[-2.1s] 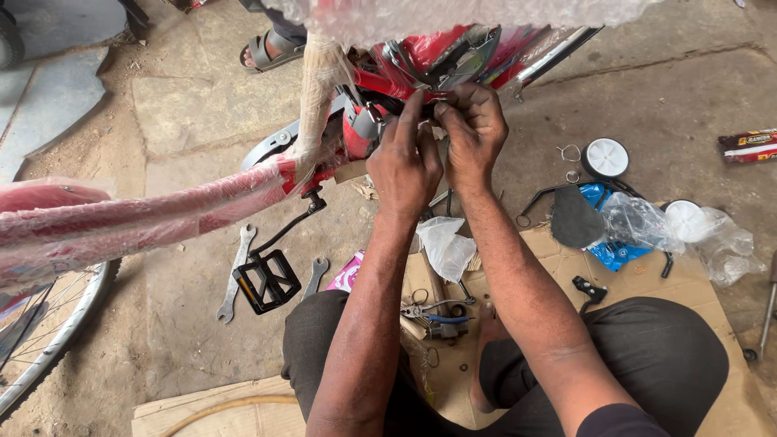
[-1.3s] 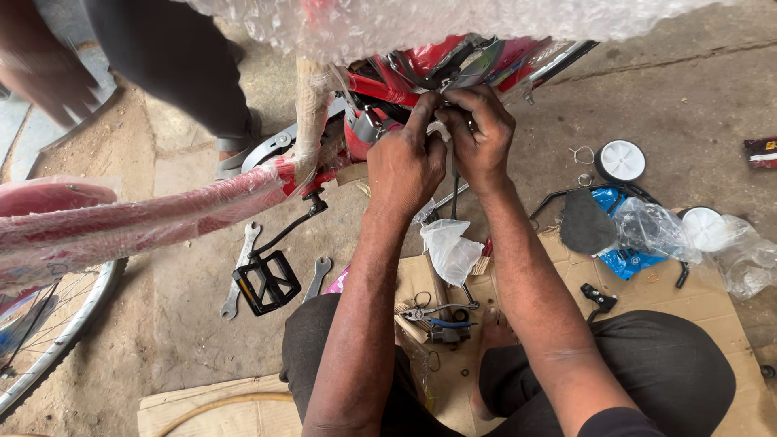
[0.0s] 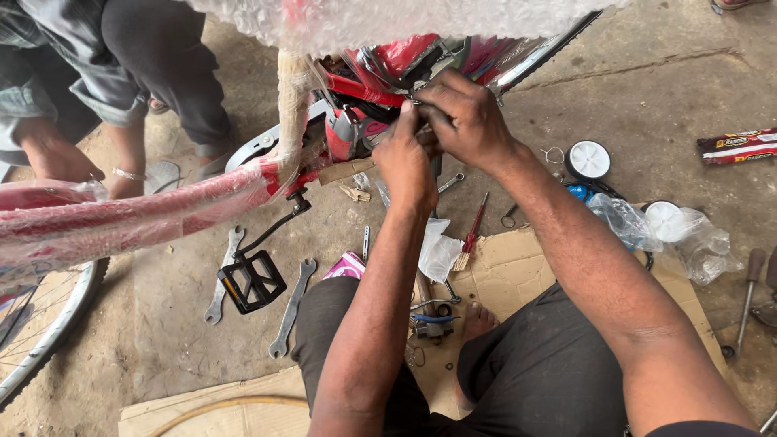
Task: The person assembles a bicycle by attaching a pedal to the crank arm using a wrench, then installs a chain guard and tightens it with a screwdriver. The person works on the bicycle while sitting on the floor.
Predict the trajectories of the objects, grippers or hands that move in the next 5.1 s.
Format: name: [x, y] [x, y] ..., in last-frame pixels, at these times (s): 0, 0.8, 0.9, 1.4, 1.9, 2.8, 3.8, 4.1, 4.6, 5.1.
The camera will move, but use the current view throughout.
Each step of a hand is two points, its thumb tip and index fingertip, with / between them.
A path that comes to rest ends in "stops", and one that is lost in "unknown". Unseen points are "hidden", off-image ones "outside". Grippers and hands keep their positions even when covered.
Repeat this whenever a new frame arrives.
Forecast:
left hand: [404, 106]/[425, 111] [381, 100]/[417, 100] [380, 103]/[417, 102] [410, 96]/[422, 102] [422, 103]/[427, 109] [426, 101]/[425, 105] [427, 105]/[425, 106] [429, 105]/[429, 107] [433, 107]/[430, 105] [423, 109]/[431, 106]
right hand: [425, 107]/[418, 98] [436, 139]/[424, 134] [435, 143]/[424, 139] [443, 115]/[443, 111] [429, 93]/[429, 97] [427, 90]/[428, 91] [425, 96]/[424, 96] [427, 95]/[425, 95] [429, 97]/[426, 94] [432, 91]/[429, 92]

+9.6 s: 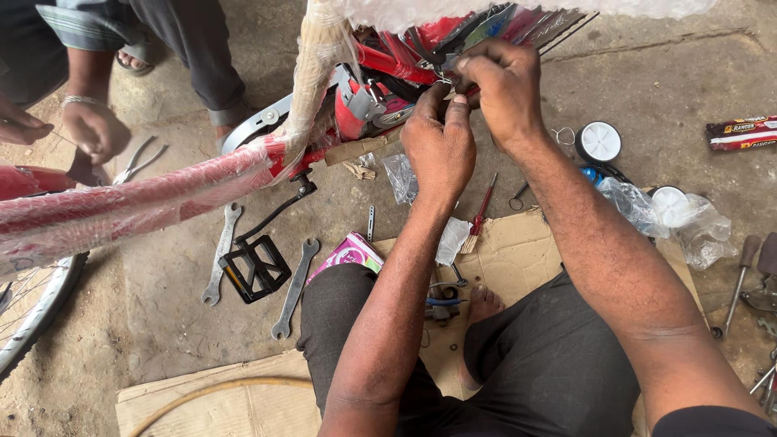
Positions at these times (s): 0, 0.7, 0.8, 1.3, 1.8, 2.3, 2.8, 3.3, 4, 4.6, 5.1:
red-handled screwdriver: [483, 208] [483, 208] [483, 208] [483, 208] [483, 199] [489, 196] [459, 255] [529, 233] [480, 248] [497, 203] [489, 178]
left hand: [456, 97]/[446, 82] [459, 99]/[444, 82] [460, 100]/[443, 84] [418, 109]/[429, 82] [431, 94]/[443, 67] [483, 139]/[475, 117] [447, 161]/[456, 152] [469, 216]/[456, 208] [468, 216]/[473, 191] [439, 87]/[448, 75] [430, 91]/[434, 79]
right hand: [466, 69]/[455, 72] [460, 69]/[453, 70] [470, 62]/[466, 73] [483, 200]/[492, 203] [466, 219]/[468, 208] [467, 218]/[466, 192] [430, 246]/[430, 237] [510, 233]/[520, 209] [467, 253]/[467, 235] [461, 229]/[475, 209] [450, 222]/[475, 207]

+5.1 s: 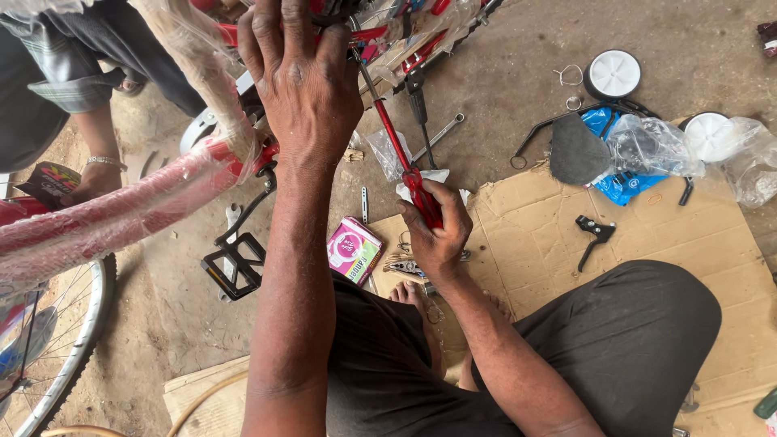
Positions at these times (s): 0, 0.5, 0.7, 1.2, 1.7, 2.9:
right hand: [401, 203]/[425, 182] [424, 194]/[400, 187] [413, 184]/[414, 174] [395, 203]/[386, 199] [408, 189]/[410, 177] [408, 188]/[399, 189]

